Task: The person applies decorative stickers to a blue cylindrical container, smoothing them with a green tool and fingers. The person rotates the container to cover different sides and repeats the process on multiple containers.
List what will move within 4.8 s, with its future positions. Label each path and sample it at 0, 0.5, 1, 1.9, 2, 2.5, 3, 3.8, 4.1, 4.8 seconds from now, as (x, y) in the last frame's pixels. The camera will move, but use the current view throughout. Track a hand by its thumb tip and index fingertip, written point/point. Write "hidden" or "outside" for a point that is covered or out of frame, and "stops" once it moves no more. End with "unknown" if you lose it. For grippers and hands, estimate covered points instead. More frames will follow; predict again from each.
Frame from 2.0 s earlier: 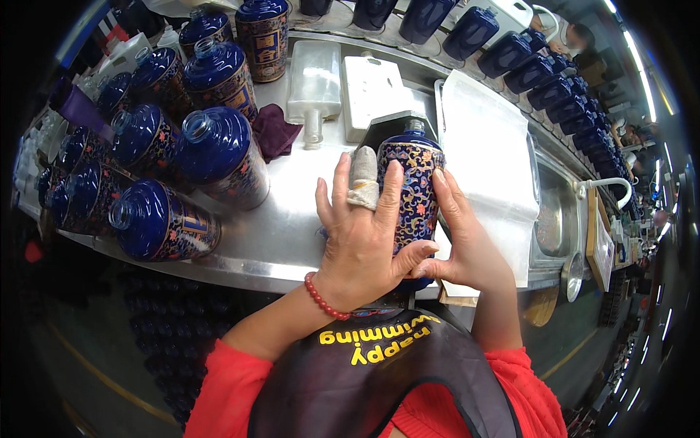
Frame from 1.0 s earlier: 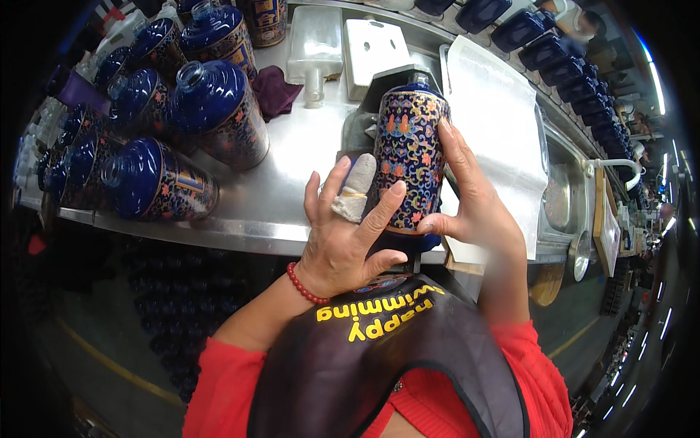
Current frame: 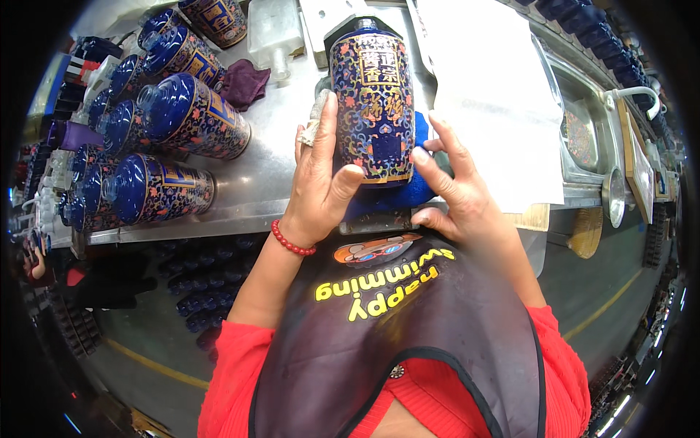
green scraper: hidden (439, 172) hidden hidden hidden (436, 83) hidden hidden hidden hidden
left hand: (365, 173)/(322, 95) (371, 169)/(320, 94) (386, 191)/(333, 103) (365, 165)/(337, 96) (365, 167)/(336, 96) (370, 176)/(337, 99) (369, 178)/(335, 103) (375, 195)/(370, 144) (362, 187)/(383, 158) (383, 167)/(359, 95)
right hand: (409, 220)/(404, 156) (411, 221)/(404, 169) (413, 200)/(416, 146) (411, 192)/(410, 143) (400, 183)/(399, 125) (389, 121)/(396, 62) (384, 106)/(396, 46) (398, 204)/(401, 144) (397, 202)/(400, 144) (392, 179)/(399, 110)

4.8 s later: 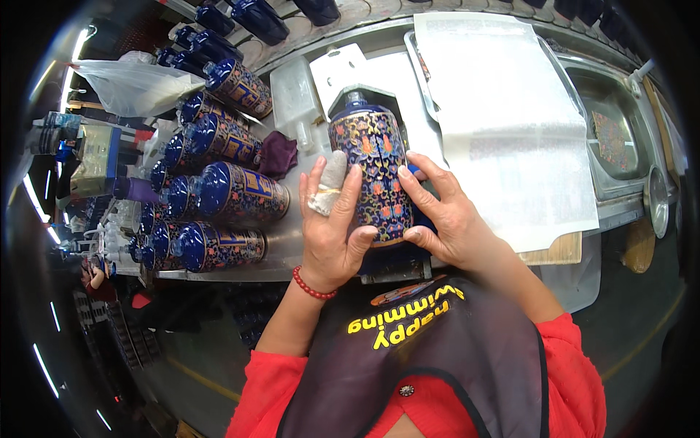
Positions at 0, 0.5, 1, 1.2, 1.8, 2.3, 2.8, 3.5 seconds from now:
left hand: (380, 231)/(357, 168) (387, 205)/(356, 137) (381, 191)/(350, 128) (382, 191)/(352, 127) (385, 188)/(349, 123) (393, 185)/(364, 122) (394, 210)/(347, 129) (391, 216)/(364, 146)
right hand: (401, 236)/(398, 173) (392, 199)/(394, 131) (384, 182)/(385, 123) (382, 174)/(382, 115) (381, 181)/(384, 118) (380, 180)/(384, 116) (387, 191)/(386, 130) (391, 210)/(387, 143)

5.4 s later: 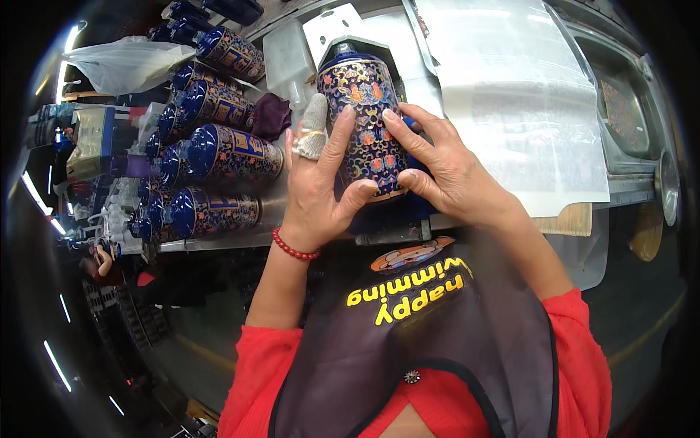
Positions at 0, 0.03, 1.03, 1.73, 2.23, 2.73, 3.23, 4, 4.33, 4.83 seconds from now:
green scraper: hidden hidden hidden hidden (447, 153) (412, 189) (431, 188) (423, 176) (433, 179) (427, 180)
left hand: (378, 185)/(351, 112) (378, 186)/(351, 113) (386, 196)/(350, 110) (382, 189)/(334, 114) (383, 193)/(325, 114) (393, 203)/(332, 126) (394, 205)/(327, 130) (388, 207)/(328, 134) (385, 193)/(327, 130) (380, 194)/(328, 131)
right hand: (395, 183)/(384, 117) (395, 182)/(384, 116) (393, 193)/(388, 114) (397, 185)/(397, 109) (417, 165)/(416, 107) (426, 199)/(422, 183) (434, 193)/(432, 180) (423, 182)/(418, 167) (434, 187)/(426, 171) (425, 185)/(413, 167)

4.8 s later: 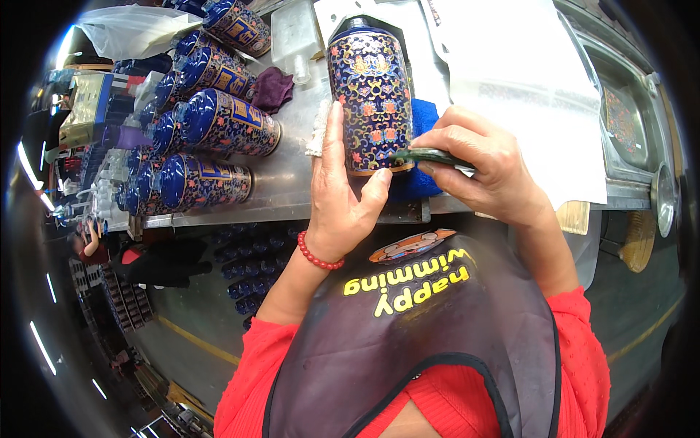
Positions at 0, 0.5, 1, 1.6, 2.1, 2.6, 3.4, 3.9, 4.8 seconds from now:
green scraper: (433, 158) (414, 112) (406, 104) (396, 105) (395, 105) (395, 105) (442, 173) (437, 174) (433, 174)
left hand: (382, 171)/(334, 100) (376, 170)/(332, 103) (374, 172)/(330, 107) (376, 176)/(331, 110) (375, 176)/(333, 111) (375, 176)/(332, 110) (379, 162)/(349, 81) (373, 161)/(353, 77) (360, 160)/(333, 84)
right hand: (430, 163)/(420, 142) (434, 141)/(414, 138) (404, 151)/(414, 140) (397, 158)/(402, 135) (402, 154)/(417, 138) (398, 157)/(401, 133) (426, 189)/(406, 168) (422, 192)/(403, 170) (421, 195)/(396, 172)

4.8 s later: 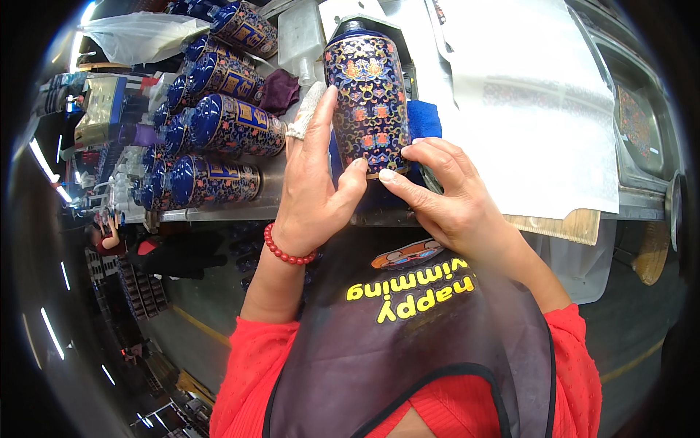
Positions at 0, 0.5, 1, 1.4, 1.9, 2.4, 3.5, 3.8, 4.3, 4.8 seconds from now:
green scraper: (431, 178) (433, 177) (433, 177) (436, 176) (446, 148) (419, 93) hidden hidden hidden (375, 84)
left hand: (357, 163)/(328, 89) (367, 168)/(328, 104) (368, 168)/(328, 105) (374, 170)/(331, 104) (387, 195)/(326, 121) (391, 192)/(351, 96) (368, 114)/(350, 53) (378, 116)/(357, 54) (377, 123)/(354, 56) (397, 198)/(332, 119)
right hand: (420, 199)/(392, 176) (420, 198)/(393, 172) (422, 196)/(393, 173) (425, 198)/(397, 171) (443, 160)/(436, 119) (411, 96)/(416, 75) (428, 84)/(385, 44) (426, 86)/(379, 53) (435, 73)/(402, 37) (373, 90)/(361, 71)

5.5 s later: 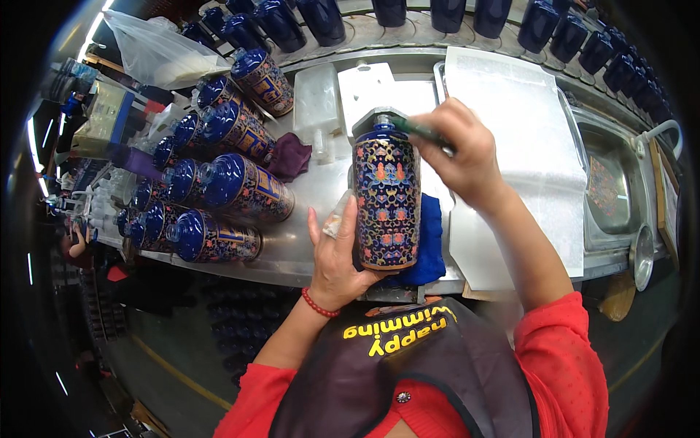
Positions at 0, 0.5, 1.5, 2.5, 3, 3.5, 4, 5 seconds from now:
green scraper: (421, 131) (404, 232) hidden hidden hidden hidden hidden (392, 186)
left hand: (396, 266)/(346, 200) (396, 265)/(344, 198) (399, 195)/(385, 139) (392, 196)/(376, 144) (417, 207)/(407, 132) (387, 188)/(388, 125) (378, 187)/(374, 144) (390, 276)/(348, 206)
right hand: (414, 144)/(413, 126) (402, 233)/(395, 220) (442, 173)/(406, 140) (437, 174)/(402, 139) (439, 187)/(416, 146) (435, 190)/(416, 147) (438, 187)/(413, 145) (416, 181)/(410, 168)

